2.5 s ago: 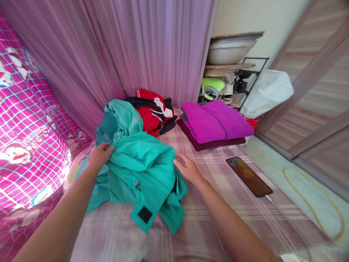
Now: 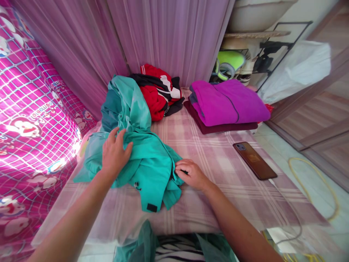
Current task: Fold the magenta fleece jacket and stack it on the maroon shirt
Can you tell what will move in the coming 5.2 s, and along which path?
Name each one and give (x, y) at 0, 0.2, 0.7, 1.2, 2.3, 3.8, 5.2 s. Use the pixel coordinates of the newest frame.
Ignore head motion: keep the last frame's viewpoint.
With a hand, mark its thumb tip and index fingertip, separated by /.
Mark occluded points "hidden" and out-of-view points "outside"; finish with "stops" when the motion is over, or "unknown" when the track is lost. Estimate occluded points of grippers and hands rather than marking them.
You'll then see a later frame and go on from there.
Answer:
teal jacket: (135, 149) (131, 148) (130, 148) (130, 150) (137, 146) (140, 158) (142, 148)
left hand: (132, 142)/(127, 129) (164, 178)/(166, 163) (161, 178)/(169, 168) (160, 182)/(168, 177) (144, 177)/(142, 183) (147, 144)/(142, 142) (154, 155)/(143, 126)
right hand: (175, 169)/(173, 176) (174, 172)/(174, 175) (175, 175)/(170, 172) (175, 170)/(173, 172) (152, 119)/(151, 120) (153, 136)/(148, 132) (165, 129)/(163, 127)

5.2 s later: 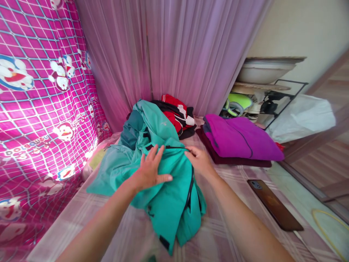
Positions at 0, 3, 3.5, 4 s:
teal jacket: (158, 167) (152, 149) stops
left hand: (172, 177)/(164, 147) (221, 141)/(214, 146) (219, 143)/(217, 149) (219, 142)/(217, 144)

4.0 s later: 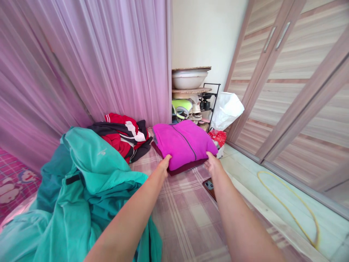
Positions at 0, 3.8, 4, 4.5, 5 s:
teal jacket: (85, 196) (85, 196) (85, 196) (85, 196) (87, 233)
folded magenta fleece and maroon shirt stack: (184, 145) (247, 190) stops
left hand: (171, 154)/(172, 156) (187, 147)/(181, 140) (174, 153)/(170, 147) (129, 169)/(132, 161) (100, 189)/(103, 187)
right hand: (204, 151)/(206, 153) (270, 184)/(276, 184) (256, 173)/(262, 169) (179, 171)/(177, 163) (149, 179)/(148, 183)

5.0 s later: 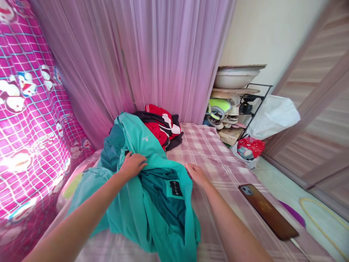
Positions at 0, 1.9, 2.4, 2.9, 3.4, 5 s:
teal jacket: (139, 193) (149, 176) (149, 169) (150, 174) (159, 190) (156, 188)
left hand: (146, 164)/(147, 163) (130, 154)/(134, 157) (118, 170)/(125, 165) (134, 159)/(133, 142) (136, 180)/(140, 177) (120, 137)/(119, 136)
right hand: (185, 167)/(183, 170) (167, 140)/(171, 133) (196, 119)/(196, 119) (179, 137)/(183, 128) (192, 164)/(193, 165) (200, 110)/(202, 115)

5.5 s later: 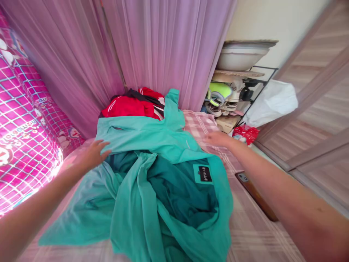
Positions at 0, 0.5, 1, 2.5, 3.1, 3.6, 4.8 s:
teal jacket: (153, 178) (167, 171) (162, 176) (156, 162) (153, 162) (155, 163) (155, 167)
left hand: (111, 149)/(109, 143) (118, 182)/(116, 179) (99, 175)/(96, 165) (100, 163)/(98, 161) (106, 178)/(107, 180) (124, 194)/(124, 193) (128, 207)/(126, 205)
right hand: (200, 139)/(202, 139) (234, 138)/(232, 131) (200, 189)/(199, 172) (134, 187)/(130, 184) (135, 185)/(129, 187) (141, 196)/(142, 192) (132, 212)/(135, 214)

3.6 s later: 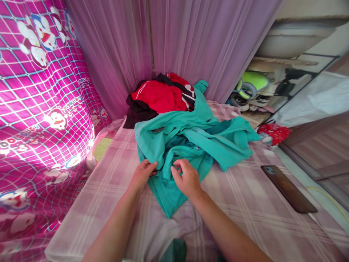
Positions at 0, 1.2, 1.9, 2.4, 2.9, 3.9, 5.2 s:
left hand: (160, 162)/(156, 163) (166, 170)/(161, 171) (166, 171)/(160, 171) (166, 172)/(160, 177) (167, 174)/(164, 176) (156, 165)/(153, 174) (138, 157)/(139, 160)
right hand: (172, 167)/(171, 165) (168, 176)/(167, 180) (167, 177)/(167, 182) (163, 177)/(163, 183) (168, 173)/(168, 180) (159, 170)/(157, 181) (219, 76)/(215, 76)

